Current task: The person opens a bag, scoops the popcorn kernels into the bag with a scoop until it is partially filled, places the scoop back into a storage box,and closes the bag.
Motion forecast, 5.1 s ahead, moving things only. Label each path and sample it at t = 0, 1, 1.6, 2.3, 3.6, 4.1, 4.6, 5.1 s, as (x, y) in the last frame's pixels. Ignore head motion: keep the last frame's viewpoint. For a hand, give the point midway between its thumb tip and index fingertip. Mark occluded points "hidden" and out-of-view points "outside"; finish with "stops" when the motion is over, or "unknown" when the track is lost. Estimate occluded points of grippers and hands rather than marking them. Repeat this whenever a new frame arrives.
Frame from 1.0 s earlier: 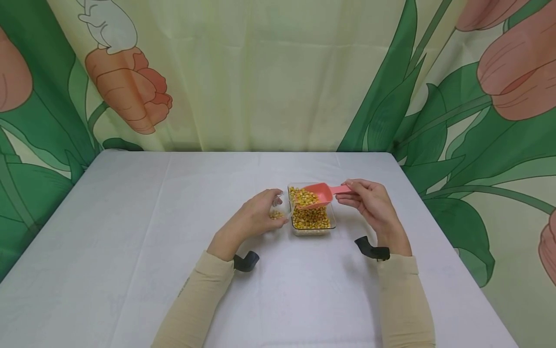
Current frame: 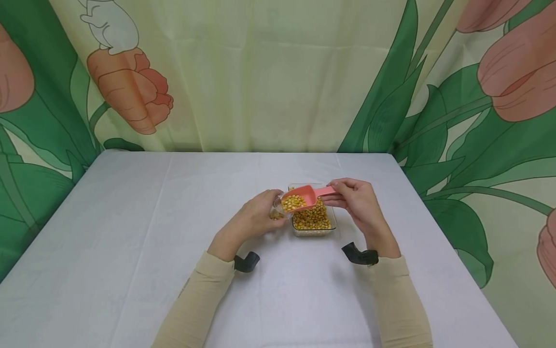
pink plastic scoop: (305, 197) (304, 197) (315, 191) (329, 191) (329, 197) (326, 200) (322, 201) (320, 202)
right hand: (334, 183) (330, 183) (345, 178) (355, 178) (348, 183) (344, 185) stops

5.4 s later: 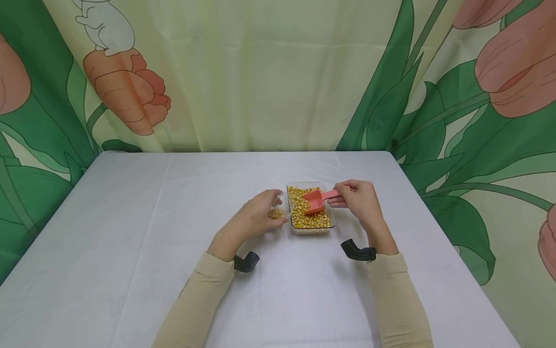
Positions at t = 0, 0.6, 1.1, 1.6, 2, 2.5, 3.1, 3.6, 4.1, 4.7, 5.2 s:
pink plastic scoop: (316, 200) (316, 200) (317, 200) (318, 198) (320, 197) (321, 195) (320, 192) (313, 193) (308, 195) (302, 197) (303, 196)

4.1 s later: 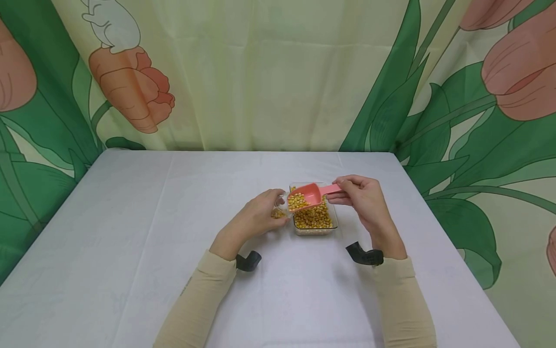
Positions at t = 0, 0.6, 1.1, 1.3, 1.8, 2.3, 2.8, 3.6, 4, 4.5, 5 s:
pink plastic scoop: (311, 195) (306, 197) (307, 196) (308, 195) (318, 191) (326, 189) (329, 192) (329, 196) (326, 198) (323, 200) (321, 200)
right hand: (339, 181) (333, 182) (335, 181) (337, 181) (349, 178) (356, 177) (356, 178) (351, 181) (346, 182) stops

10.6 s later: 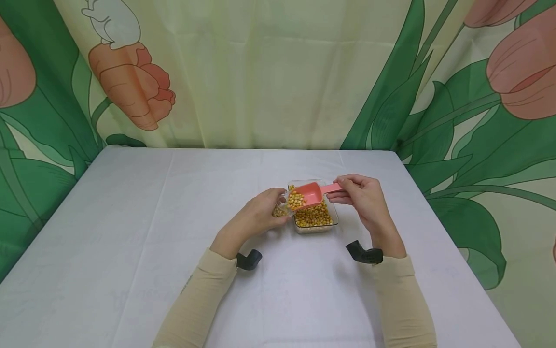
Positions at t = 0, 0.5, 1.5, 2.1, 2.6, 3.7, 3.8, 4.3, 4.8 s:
pink plastic scoop: (312, 194) (307, 196) (305, 196) (307, 194) (317, 188) (330, 191) (329, 192) (327, 195) (324, 197)
right hand: (340, 180) (336, 179) (333, 181) (336, 180) (348, 175) (351, 177) (350, 178) (346, 181) (343, 183)

